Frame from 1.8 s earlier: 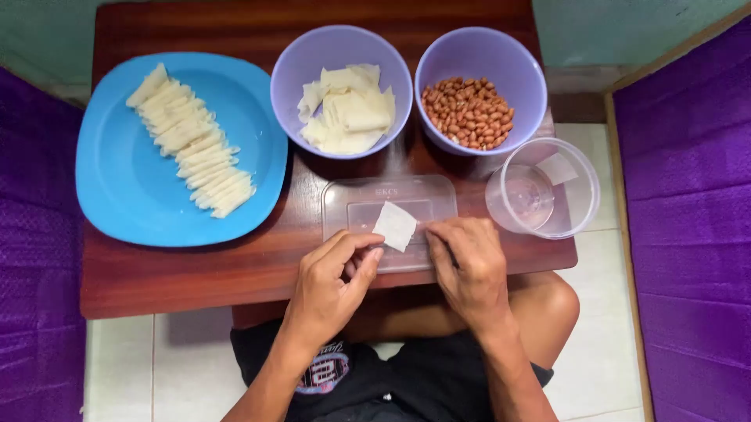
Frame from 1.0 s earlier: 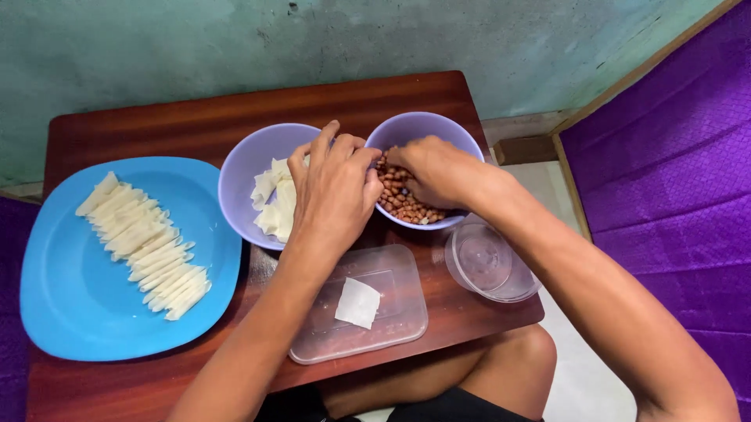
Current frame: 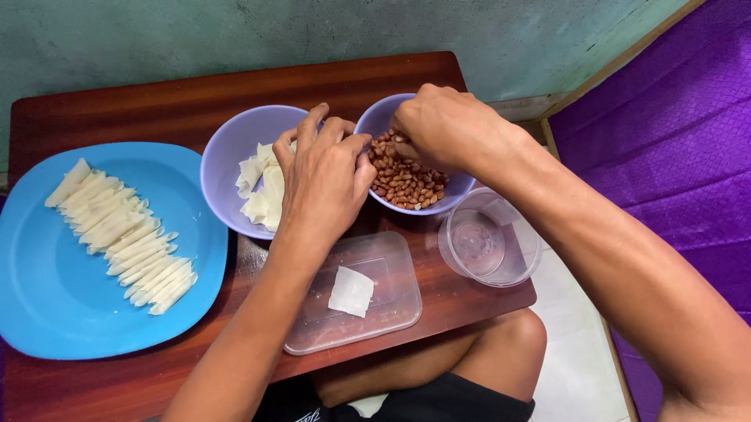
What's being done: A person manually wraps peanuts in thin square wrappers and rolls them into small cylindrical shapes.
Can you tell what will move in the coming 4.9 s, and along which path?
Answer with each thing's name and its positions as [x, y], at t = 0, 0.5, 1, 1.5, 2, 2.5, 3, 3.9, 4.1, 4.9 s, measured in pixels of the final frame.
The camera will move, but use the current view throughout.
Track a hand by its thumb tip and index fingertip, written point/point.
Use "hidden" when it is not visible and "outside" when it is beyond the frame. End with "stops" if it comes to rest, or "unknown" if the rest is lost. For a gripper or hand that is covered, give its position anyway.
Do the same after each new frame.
thin white square wrapper: [351, 292] [351, 292] [351, 292] [351, 292] [362, 268] [355, 266] [355, 262] [357, 265] [356, 265] [372, 256]
reddish-brown peanut: hidden hidden hidden [410, 150] [378, 272] hidden hidden hidden hidden hidden
left hand: [361, 158]/[366, 143] [361, 161]/[365, 144] [361, 161]/[365, 144] [361, 157]/[362, 137] [360, 292]/[362, 280] [357, 287]/[357, 284] [356, 285]/[357, 284] [360, 289]/[359, 287] [359, 288]/[356, 287] [360, 290]/[363, 277]
right hand: [402, 147]/[427, 144] [418, 156]/[412, 151] [408, 165]/[409, 166] [422, 150]/[418, 149] [401, 287]/[382, 271] [367, 285]/[364, 284] [371, 284]/[364, 281] [369, 281]/[369, 281] [369, 287]/[366, 285] [376, 281]/[370, 269]

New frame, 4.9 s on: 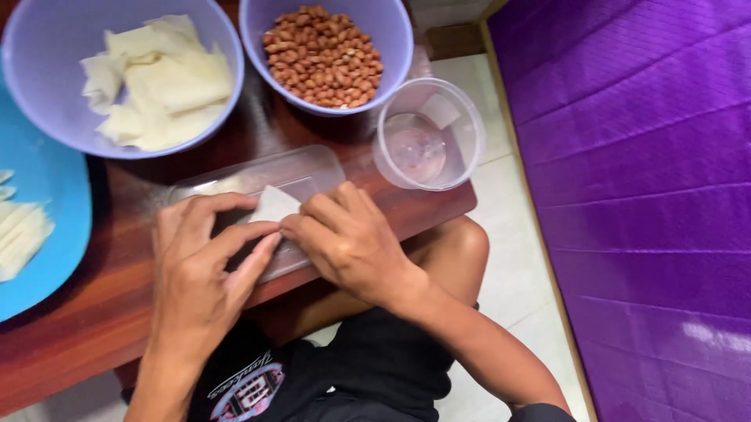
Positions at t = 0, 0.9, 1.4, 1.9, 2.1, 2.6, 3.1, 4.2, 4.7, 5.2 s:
thin white square wrapper: [275, 207] [272, 210] [270, 209] [271, 213] [275, 213] [271, 212] [272, 212] [245, 223] [258, 221] [296, 233]
left hand: [275, 244]/[276, 228] [268, 242]/[262, 231] [265, 241]/[261, 228] [270, 241]/[262, 236] [269, 242]/[261, 235] [270, 240]/[262, 233] [268, 241]/[259, 233] [218, 232]/[214, 212] [254, 250]/[248, 229] [294, 259]/[284, 252]
right hand: [294, 231]/[284, 218] [283, 233]/[272, 222] [282, 233]/[271, 222] [282, 230]/[276, 226] [290, 238]/[275, 226] [284, 231]/[281, 225] [287, 234]/[273, 220] [276, 226]/[243, 205] [264, 232]/[253, 223] [307, 239]/[294, 237]

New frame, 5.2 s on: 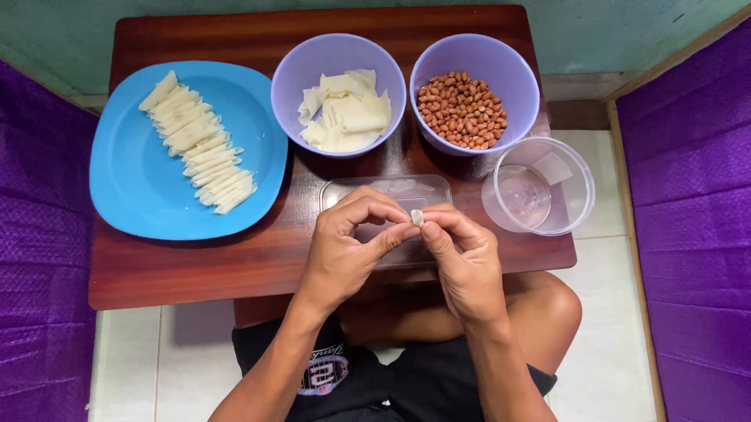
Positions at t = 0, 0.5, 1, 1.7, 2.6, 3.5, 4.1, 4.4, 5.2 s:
thin white square wrapper: [417, 218] [406, 234] [407, 238] [409, 209] [402, 203] [404, 211] [412, 207] [414, 204] [237, 222]
left hand: [417, 230]/[410, 224] [419, 254]/[405, 219] [403, 231]/[408, 227] [412, 230]/[418, 214] [414, 217]/[410, 209] [410, 226]/[406, 202] [414, 227]/[413, 210] [403, 225]/[405, 215] [194, 214]/[190, 206]
right hand: [426, 223]/[416, 219] [414, 243]/[388, 240] [415, 240]/[395, 253] [422, 212]/[408, 234] [411, 212]/[409, 198] [407, 226]/[404, 217] [413, 212]/[407, 212] [416, 209]/[410, 214] [262, 225]/[249, 218]

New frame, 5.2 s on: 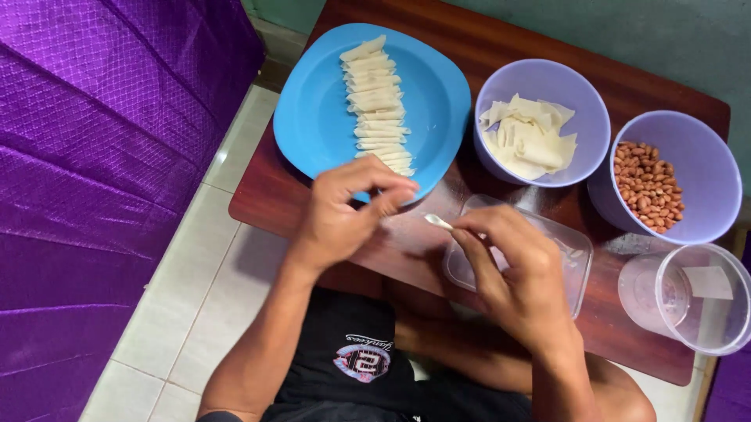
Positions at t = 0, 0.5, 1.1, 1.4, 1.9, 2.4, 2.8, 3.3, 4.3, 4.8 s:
thin white square wrapper: [439, 223] [368, 105] [368, 107] [373, 106] hidden hidden hidden hidden hidden hidden
thin white square wrapper: hidden hidden hidden hidden hidden hidden hidden hidden [668, 231] [683, 233]
left hand: [413, 199]/[414, 190] [360, 111]/[364, 103] [359, 110]/[361, 107] [363, 112]/[363, 105] [473, 139]/[480, 130] [504, 119]/[501, 123] [493, 112]/[489, 123] [496, 112]/[495, 119] [670, 219]/[662, 217] [686, 240]/[707, 218]
right hand: [460, 238]/[454, 225] [381, 101]/[385, 110] [384, 107]/[387, 113] [390, 113]/[386, 113] [551, 200]/[554, 185] [537, 221]/[536, 212] [546, 224]/[546, 214] [550, 222]/[549, 211] [729, 279]/outside [682, 245]/[703, 217]

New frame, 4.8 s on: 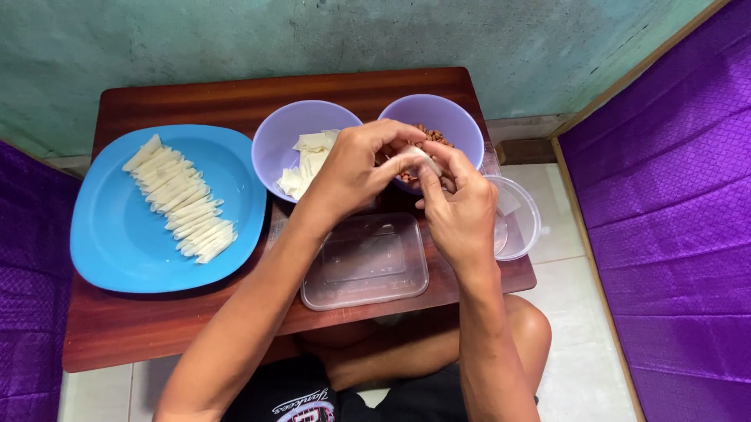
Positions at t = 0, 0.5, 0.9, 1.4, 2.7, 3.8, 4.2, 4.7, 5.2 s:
thin white square wrapper: [418, 158] [414, 163] [410, 155] [422, 157] [385, 247] [385, 233] [383, 242] stops
left hand: [420, 161]/[421, 141] [417, 158]/[426, 121] [403, 166]/[401, 114] [408, 154]/[412, 117] [370, 238]/[373, 222] [384, 253]/[382, 238] [359, 242]/[359, 230] [330, 236]/[349, 247] [344, 242]/[345, 229]
right hand: [425, 166]/[422, 141] [456, 152]/[447, 128] [423, 154]/[439, 129] [439, 162]/[469, 132] [403, 235]/[407, 222] [403, 232]/[398, 230] [426, 252]/[431, 240] [451, 254]/[443, 252] [460, 261]/[457, 283]

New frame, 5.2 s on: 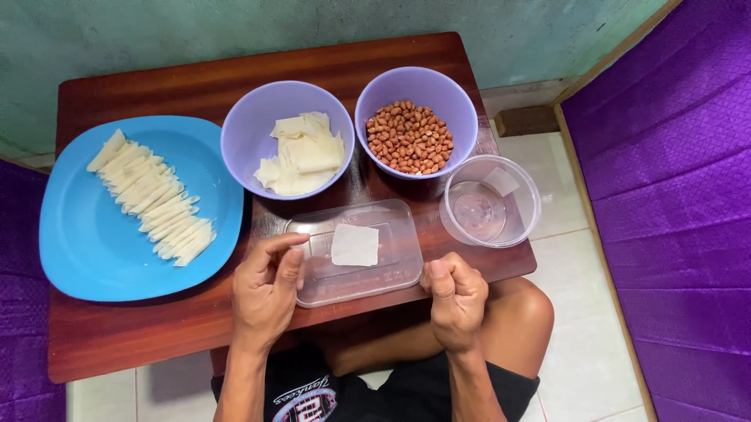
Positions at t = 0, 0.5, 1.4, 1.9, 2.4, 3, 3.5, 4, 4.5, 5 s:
left hand: [305, 256]/[308, 239] [258, 257]/[298, 248] [301, 224]/[279, 184] [304, 236]/[298, 202] [377, 265]/[381, 202] [361, 300]/[359, 203] [353, 138]/[342, 114] [355, 137]/[350, 128] stops
right hand: [434, 266]/[432, 289] [432, 263]/[405, 257] [385, 209]/[397, 171] [362, 249]/[352, 249] [361, 283]/[374, 193] [382, 293]/[379, 211] [414, 160]/[394, 143] [402, 128]/[395, 115] [417, 109]/[413, 112] [415, 120]/[411, 122]

